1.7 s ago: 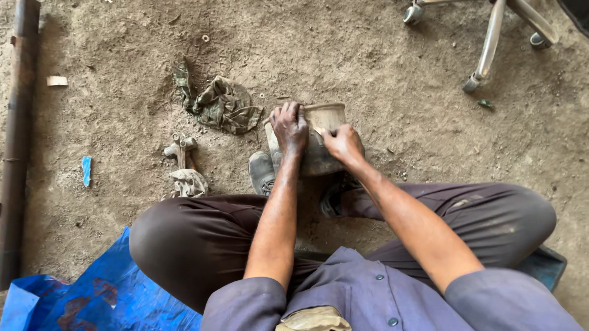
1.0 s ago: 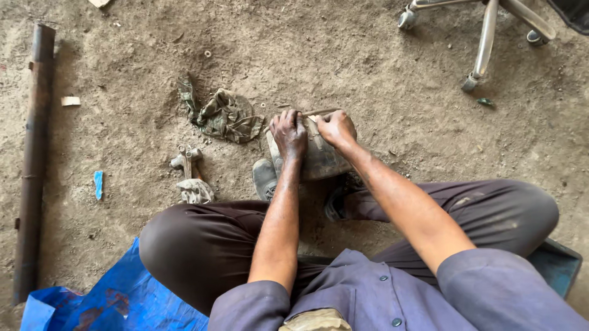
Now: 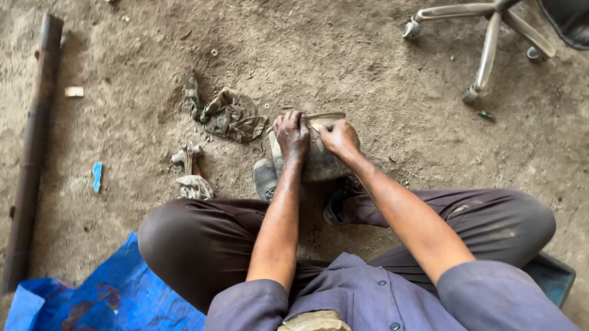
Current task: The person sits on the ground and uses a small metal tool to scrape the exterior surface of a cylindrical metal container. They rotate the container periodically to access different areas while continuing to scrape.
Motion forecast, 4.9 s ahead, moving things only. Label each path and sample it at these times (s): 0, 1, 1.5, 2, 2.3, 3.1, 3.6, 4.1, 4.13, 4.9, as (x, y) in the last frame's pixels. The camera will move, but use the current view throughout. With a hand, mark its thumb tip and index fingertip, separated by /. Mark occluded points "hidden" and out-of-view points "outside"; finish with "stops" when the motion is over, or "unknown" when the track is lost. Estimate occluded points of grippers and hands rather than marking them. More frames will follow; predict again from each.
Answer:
small flat metal scraper: (318, 128) (324, 139) (326, 141) (331, 145) (328, 130) (330, 148) (332, 157) (343, 155) (345, 154) (337, 160)
left hand: (303, 113)/(302, 114) (303, 112)/(302, 114) (304, 111)/(302, 113) (303, 110)/(300, 112) (301, 116)/(298, 114) (302, 115)/(300, 117) (306, 117)/(300, 107) (309, 128)/(289, 112) (309, 128)/(290, 113) (308, 127)/(297, 111)
right hand: (319, 125)/(329, 137) (328, 142)/(335, 148) (328, 141)/(334, 147) (330, 141)/(338, 153) (325, 126)/(335, 134) (329, 147)/(338, 160) (334, 158)/(337, 171) (342, 162)/(343, 159) (342, 161)/(342, 159) (340, 164)/(344, 154)

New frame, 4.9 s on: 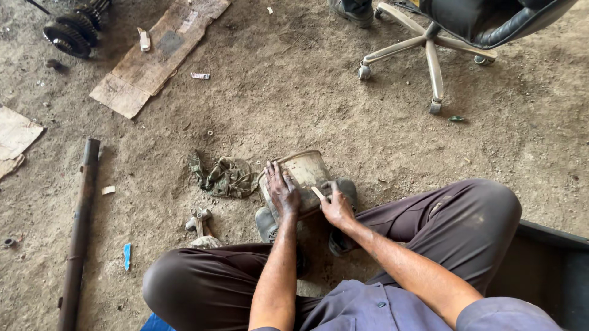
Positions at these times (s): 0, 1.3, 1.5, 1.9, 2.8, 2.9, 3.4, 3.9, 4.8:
small flat metal scraper: (318, 193) (310, 183) (308, 186) (304, 183) (293, 175) (301, 182) (301, 180) (292, 167) (294, 161)
right hand: (322, 196)/(324, 187) (312, 182)/(311, 179) (315, 191)/(312, 186) (308, 186)/(306, 182) (299, 178)/(296, 175) (306, 184)/(302, 179) (307, 182)/(304, 180) (297, 172)/(292, 167) (297, 160)/(297, 159)

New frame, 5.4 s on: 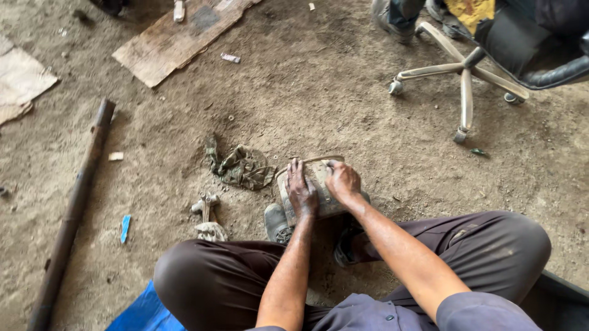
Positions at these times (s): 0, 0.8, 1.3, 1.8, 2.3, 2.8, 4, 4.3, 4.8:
small flat metal scraper: (326, 165) (324, 169) (321, 174) (325, 177) (322, 178) (322, 186) (318, 176) (324, 191) (329, 188)
right hand: (329, 168)/(328, 170) (328, 174)/(326, 170) (327, 178)/(324, 181) (326, 181)/(325, 178) (331, 186)/(329, 185) (328, 188)/(326, 188) (325, 183)/(320, 179) (332, 196)/(328, 193) (337, 191)/(333, 188)

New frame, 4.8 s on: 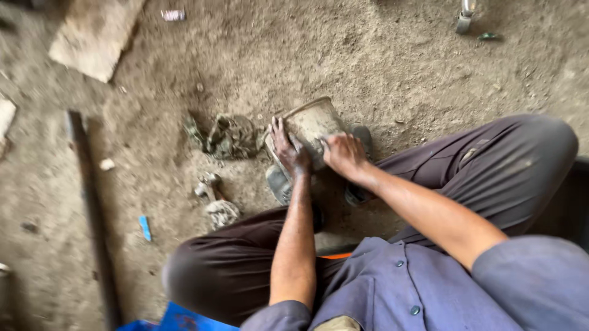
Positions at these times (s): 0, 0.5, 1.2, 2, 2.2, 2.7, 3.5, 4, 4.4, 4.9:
dirty beige container: (308, 138) (308, 137) (306, 140) (301, 145) (300, 143) (300, 145) (302, 144) (301, 150) stops
small flat metal scraper: (319, 141) (319, 132) (306, 119) (302, 131) (300, 129) (302, 133) (302, 137) (303, 140) (307, 149) (311, 150)
right hand: (328, 142)/(324, 139) (326, 137)/(318, 134) (316, 123)/(312, 127) (311, 138)/(308, 142) (308, 134)/(305, 134) (309, 137)/(308, 138) (314, 139)/(304, 135) (314, 143)/(301, 136) (320, 160)/(310, 147) (324, 154)/(311, 146)

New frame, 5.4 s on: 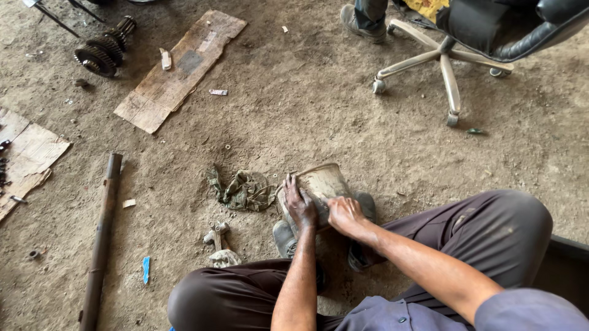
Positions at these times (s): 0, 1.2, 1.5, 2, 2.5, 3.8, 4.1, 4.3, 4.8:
small flat metal scraper: (323, 200) (312, 177) (315, 180) (315, 177) (321, 175) (330, 187) stops
right hand: (338, 205)/(327, 199) (323, 185)/(314, 177) (325, 187)/(316, 179) (327, 186)/(326, 187) (332, 186)/(325, 175) (333, 193)/(330, 186) (335, 195)/(333, 191) (338, 198)/(335, 194) (343, 195)/(337, 190)

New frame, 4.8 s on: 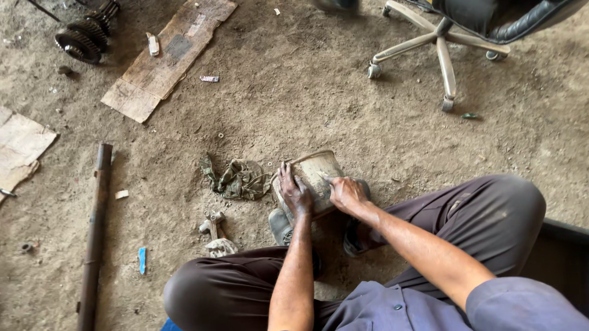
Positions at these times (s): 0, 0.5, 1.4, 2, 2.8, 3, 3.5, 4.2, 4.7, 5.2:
right hand: (334, 186)/(328, 180) (333, 186)/(327, 179) (336, 189)/(326, 181) (338, 195)/(332, 187) (335, 193)/(330, 183) (337, 194)/(330, 184) (337, 191)/(330, 183) (333, 182)/(329, 175) (333, 185)/(327, 181) (338, 192)/(349, 186)

